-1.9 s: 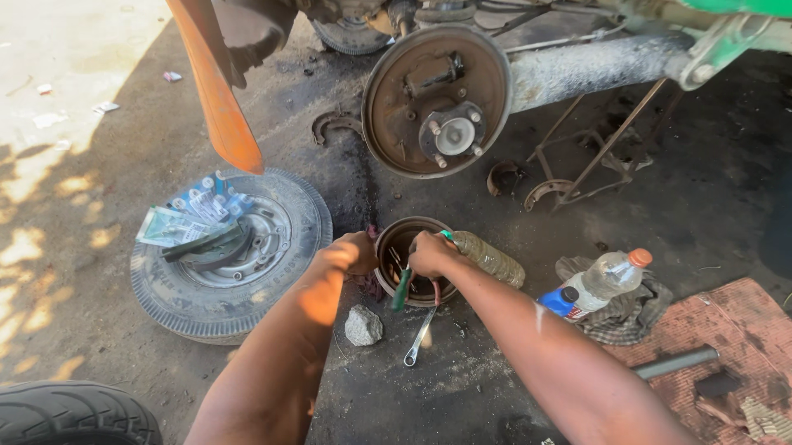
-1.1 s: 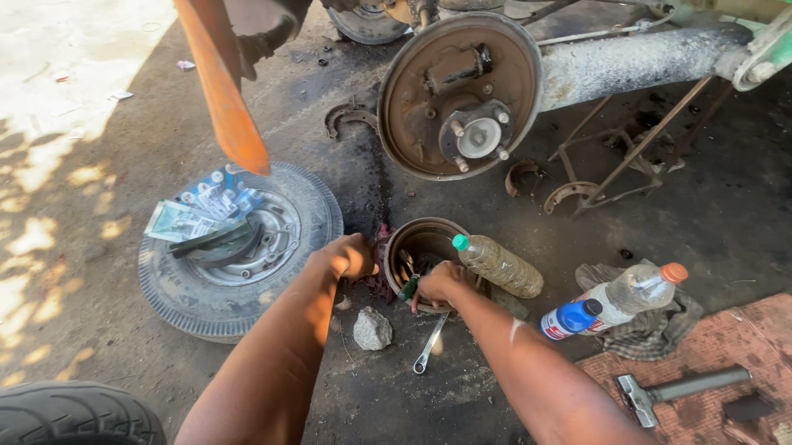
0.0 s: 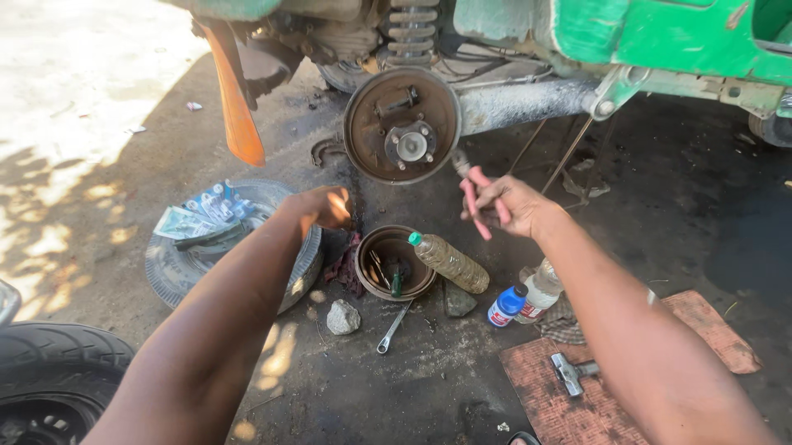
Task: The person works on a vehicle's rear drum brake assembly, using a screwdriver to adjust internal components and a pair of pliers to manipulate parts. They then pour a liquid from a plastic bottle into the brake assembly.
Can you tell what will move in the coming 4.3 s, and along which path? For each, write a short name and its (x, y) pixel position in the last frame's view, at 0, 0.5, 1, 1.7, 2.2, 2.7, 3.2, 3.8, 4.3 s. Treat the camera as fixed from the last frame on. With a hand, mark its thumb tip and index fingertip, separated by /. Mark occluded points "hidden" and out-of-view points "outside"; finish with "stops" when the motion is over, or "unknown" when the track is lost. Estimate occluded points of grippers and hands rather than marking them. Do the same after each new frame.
red-handled pliers: (475, 193) (485, 135) (469, 112) (451, 106) (457, 103) (453, 106) (435, 136) (428, 168) (497, 170)
left hand: (344, 226)/(341, 217) (384, 155)/(388, 121) (402, 152)/(405, 98) (411, 147)/(407, 90) (405, 148)/(407, 91) (405, 145)/(406, 87) (408, 148)/(404, 91) (412, 149)/(407, 92) (395, 135)/(374, 94)
right hand: (475, 201)/(460, 186) (509, 155)/(486, 134) (496, 138)/(491, 120) (484, 134)/(467, 109) (490, 123)/(471, 101) (478, 120)/(470, 114) (441, 149)/(453, 144) (436, 157)/(418, 180) (487, 184)/(481, 182)

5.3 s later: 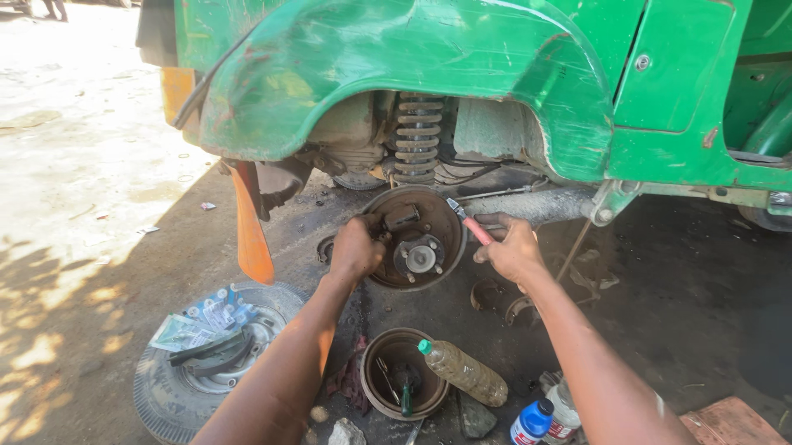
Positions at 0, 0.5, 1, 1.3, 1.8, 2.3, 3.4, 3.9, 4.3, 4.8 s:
red-handled pliers: (473, 225) (471, 214) (453, 229) (460, 227) (458, 226) (462, 199) (467, 201) (461, 201) stops
left hand: (385, 239)/(379, 218) (382, 237)/(377, 224) (381, 238)/(374, 222) (371, 243)/(373, 217) (374, 242)/(370, 219) (374, 245)/(373, 220) (371, 246)/(369, 218) (371, 248)/(372, 223) (371, 246)/(368, 225) (352, 251)/(361, 227)
right hand: (480, 256)/(485, 222) (480, 247)/(472, 210) (471, 260)/(459, 228) (476, 260)/(463, 226) (470, 255)/(465, 222) (476, 187)/(496, 160) (499, 184)/(512, 171) (488, 188)/(499, 175) stops

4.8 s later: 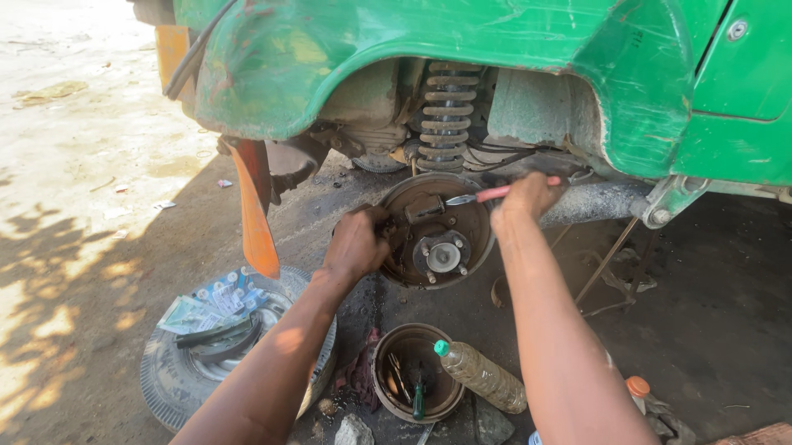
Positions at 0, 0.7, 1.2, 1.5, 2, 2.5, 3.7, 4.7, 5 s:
red-handled pliers: (496, 193) (492, 189) (503, 193) (494, 190) (498, 185) (529, 205) (415, 387) (422, 395) (422, 395)
green-handled screwdriver: (418, 391) (418, 391) (418, 391) (418, 391) (418, 391) (418, 391) (418, 391) (503, 281) (548, 209)
left hand: (375, 240)/(386, 214) (398, 265)/(393, 250) (414, 239)/(401, 216) (414, 240)/(404, 219) (414, 235)/(405, 214) (413, 224)/(410, 217) (365, 367)/(366, 351) (392, 260)/(393, 248) (426, 214)/(417, 206)
right hand: (532, 178)/(542, 168) (520, 176)/(542, 161) (538, 169)/(552, 164) (527, 176)/(535, 152) (537, 168)/(540, 137) (574, 180)/(575, 164) (414, 377)/(406, 369) (519, 258)/(514, 263) (591, 195)/(583, 200)

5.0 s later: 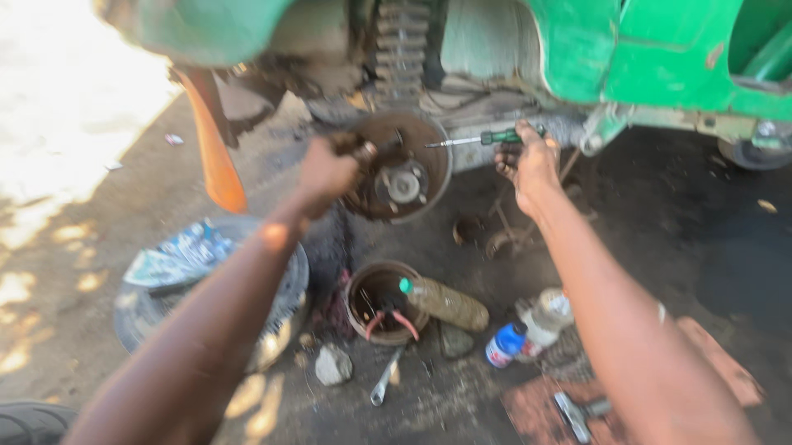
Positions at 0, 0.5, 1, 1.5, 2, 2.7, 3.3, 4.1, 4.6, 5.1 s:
green-handled screwdriver: (485, 138) (459, 121) (448, 125) (431, 126) (432, 131) (439, 120) (434, 125) (444, 132) (468, 167) (456, 198)
left hand: (372, 147)/(364, 142) (384, 140)/(373, 139) (361, 146)/(361, 157) (349, 151)/(354, 158) (353, 147)/(357, 156) (350, 150)/(359, 151) (351, 150)/(357, 155) (340, 188)/(350, 194) (348, 198)/(355, 201) (356, 179)/(367, 189)
right hand: (522, 123)/(516, 129) (491, 105)/(487, 117) (478, 108)/(475, 123) (462, 107)/(457, 120) (465, 114)/(458, 118) (464, 103)/(457, 115) (454, 110)/(449, 119) (476, 119)/(473, 122) (497, 174)/(494, 173) (460, 199)/(457, 201)

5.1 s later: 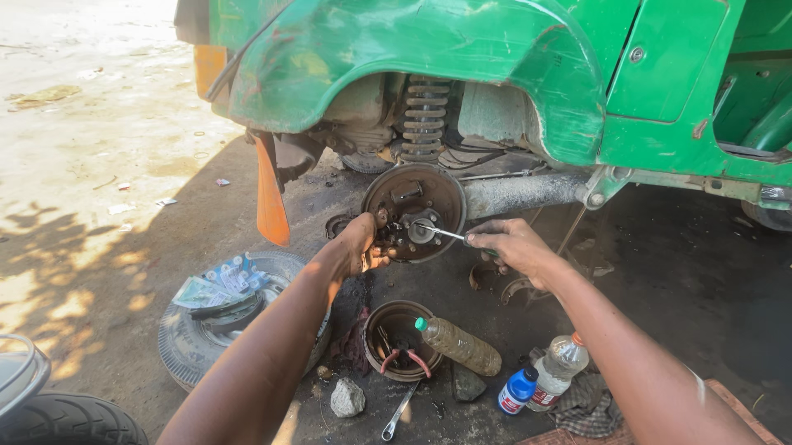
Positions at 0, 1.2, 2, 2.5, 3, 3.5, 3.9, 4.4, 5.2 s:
green-handled screwdriver: (465, 239) (451, 223) (437, 222) (419, 224) (417, 224) (404, 225) (403, 215) (415, 210) (426, 227)
small dark brake cylinder piston parts: (381, 245) (392, 217) (392, 216) hidden hidden hidden hidden hidden (382, 215)
left hand: (383, 220)/(392, 228) (387, 206)/(401, 208) (387, 202)/(402, 213) (373, 188)/(379, 195) (377, 189)/(382, 187) (369, 191)/(365, 193) (367, 186)/(372, 186) (399, 212)/(419, 216) (371, 208)/(385, 206)
right hand: (470, 240)/(468, 242) (455, 233)/(456, 217) (439, 232)/(439, 214) (417, 232)/(416, 214) (422, 229)/(420, 222) (406, 235)/(409, 221) (407, 222)/(409, 212) (430, 231)/(425, 212) (437, 241)/(430, 223)

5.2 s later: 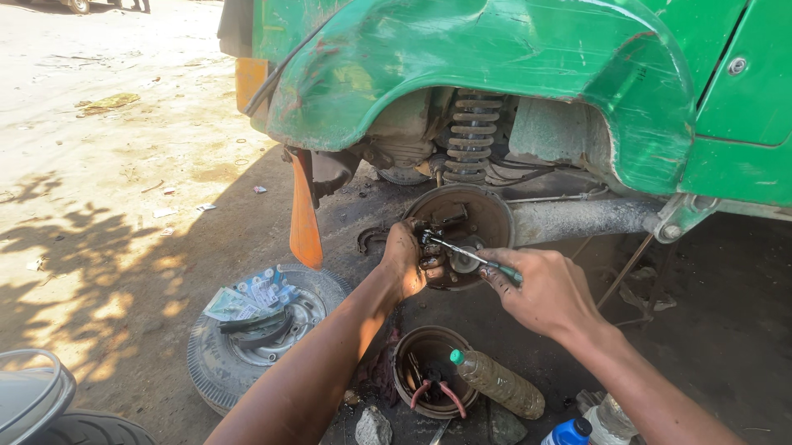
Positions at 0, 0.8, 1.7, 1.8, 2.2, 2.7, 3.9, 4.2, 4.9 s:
green-handled screwdriver: (479, 258) (485, 261) (483, 256) (485, 256) (462, 270) (440, 296) (502, 321) (498, 326) (516, 322)
small dark brake cylinder piston parts: (427, 239) (437, 253) (442, 247) (440, 247) (415, 258) (396, 293) hidden hidden hidden
left hand: (414, 230)/(430, 229) (448, 226)/(446, 239) (447, 268)/(449, 220) (455, 273)/(452, 216) (415, 252)/(427, 256) (393, 275)/(401, 294) (401, 303)/(398, 308) (413, 316)/(406, 316) (449, 337)/(448, 322)
right hand: (491, 276)/(483, 254) (493, 277)/(487, 255) (485, 263)/(484, 249) (485, 264)/(484, 248) (466, 277)/(462, 272) (442, 304)/(443, 293) (502, 332)/(503, 318) (503, 334)/(499, 318) (527, 345)/(517, 312)

